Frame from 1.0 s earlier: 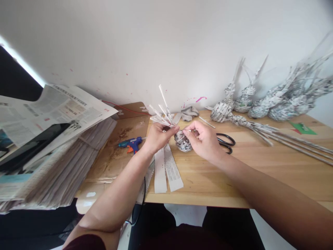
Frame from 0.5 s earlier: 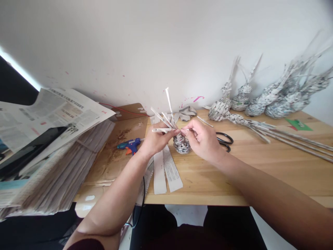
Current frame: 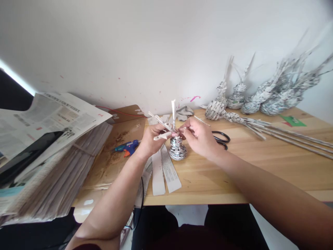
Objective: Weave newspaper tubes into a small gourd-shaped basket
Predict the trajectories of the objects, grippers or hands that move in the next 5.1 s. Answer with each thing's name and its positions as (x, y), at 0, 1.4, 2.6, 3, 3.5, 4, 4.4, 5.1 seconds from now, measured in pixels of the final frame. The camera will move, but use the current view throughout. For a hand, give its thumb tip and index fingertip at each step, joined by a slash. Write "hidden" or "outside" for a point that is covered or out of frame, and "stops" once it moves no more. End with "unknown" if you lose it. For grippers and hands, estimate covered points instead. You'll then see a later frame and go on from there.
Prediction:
left hand: (180, 135)/(176, 134) (176, 129)/(172, 131) (177, 129)/(172, 130) (176, 129)/(172, 130) (178, 129)/(173, 130) (177, 133)/(176, 132) (170, 126)/(169, 128) (177, 129)/(175, 133)
right hand: (181, 128)/(183, 130) (177, 132)/(173, 127) (175, 140)/(173, 137) (172, 138)/(176, 137) (176, 136)/(176, 138) (181, 133)/(183, 136) (180, 132)/(183, 136) (181, 133)/(181, 140)

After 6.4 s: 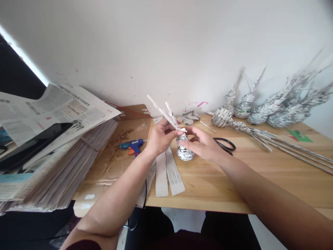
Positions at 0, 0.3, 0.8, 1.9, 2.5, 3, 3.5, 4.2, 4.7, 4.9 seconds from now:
small gourd-shaped woven newspaper basket: (184, 144) (182, 146) (185, 140) (44, 229) (48, 240) outside outside outside outside outside
blue hot glue gun: (133, 145) (133, 145) (133, 145) (126, 149) (101, 197) (105, 229) (119, 219) (128, 211) (126, 210) (125, 186)
left hand: (186, 133)/(179, 123) (187, 138)/(182, 132) (187, 134)/(182, 133) (33, 211)/(41, 207) (38, 237)/(46, 217) outside outside outside outside outside
right hand: (179, 141)/(180, 132) (177, 147)/(182, 145) (178, 143)/(181, 134) (132, 154)/(135, 153) (109, 208)/(134, 209) outside/(127, 249) outside outside outside (106, 223)/(132, 219)

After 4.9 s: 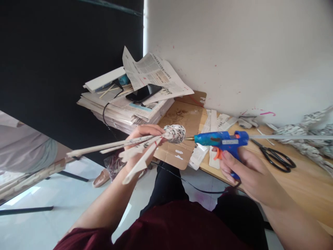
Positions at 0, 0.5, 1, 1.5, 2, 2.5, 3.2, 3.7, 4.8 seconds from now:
small gourd-shaped woven newspaper basket: (171, 134) (181, 133) (223, 142) (265, 137) (268, 131) (263, 132) (260, 133) (259, 134) (264, 133)
blue hot glue gun: (222, 142) (185, 124) stops
left hand: (166, 140)/(158, 137) (177, 133)/(166, 132) (229, 129)/(218, 124) (270, 130)/(255, 124) (271, 123)/(260, 114) (260, 125)/(251, 114) (258, 126)/(250, 121) (256, 127)/(249, 123) (263, 127)/(254, 118)
right hand: (223, 153)/(224, 163) (186, 126)/(185, 127) (227, 128)/(206, 138) (268, 133)/(249, 136) (264, 130)/(262, 126) (256, 133)/(263, 128) (254, 134)/(262, 128) (253, 135)/(261, 131) (254, 134)/(265, 131)

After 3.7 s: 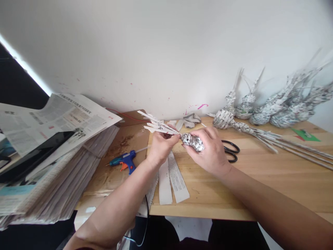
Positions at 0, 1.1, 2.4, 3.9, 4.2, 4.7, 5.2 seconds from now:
left hand: (183, 135)/(176, 132) (184, 135)/(177, 126) (179, 133)/(173, 128) (182, 134)/(170, 123) (185, 137)/(174, 123) (182, 135)/(174, 122) (179, 130)/(177, 123)

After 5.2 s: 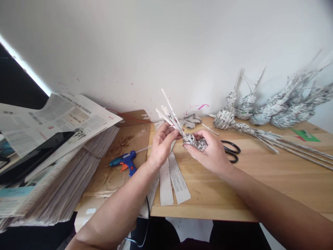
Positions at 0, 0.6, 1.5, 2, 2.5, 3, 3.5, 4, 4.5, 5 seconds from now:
left hand: (180, 130)/(178, 123) (188, 138)/(180, 129) (180, 130)/(175, 130) (170, 123)/(168, 132) (176, 126)/(176, 128) (190, 140)/(179, 140) (200, 158)/(184, 148) (206, 166)/(188, 155) (206, 155)/(199, 155) (222, 241)/(196, 225)
right hand: (186, 145)/(192, 138) (184, 147)/(189, 140) (194, 145)/(190, 141) (189, 141)/(192, 134) (187, 141)/(190, 138) (188, 141)/(192, 135) (189, 137)/(195, 132) (187, 138)/(192, 134) (186, 139)/(191, 134) (188, 136)/(192, 132)

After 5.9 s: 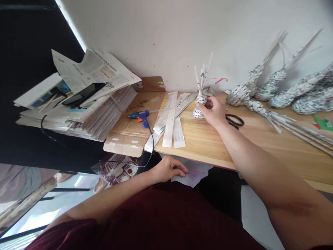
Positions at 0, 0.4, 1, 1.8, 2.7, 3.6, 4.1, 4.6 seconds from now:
small gourd-shaped woven newspaper basket: (200, 105) (200, 105) (198, 107) (197, 108) (196, 107) (201, 113) (199, 110) (195, 110)
left hand: (185, 175)/(188, 173) (189, 170)/(186, 170) (186, 171)/(183, 175) (181, 144)/(181, 141) (172, 135)/(169, 145) (165, 153)/(164, 152) (163, 150)/(163, 153) (170, 143)/(166, 152)
right hand: (195, 104)/(201, 102) (195, 104)/(202, 102) (194, 105)/(200, 103) (192, 107)/(198, 104) (193, 108)/(198, 102) (196, 119)/(200, 112) (195, 118)/(200, 111) (189, 140)/(190, 144)

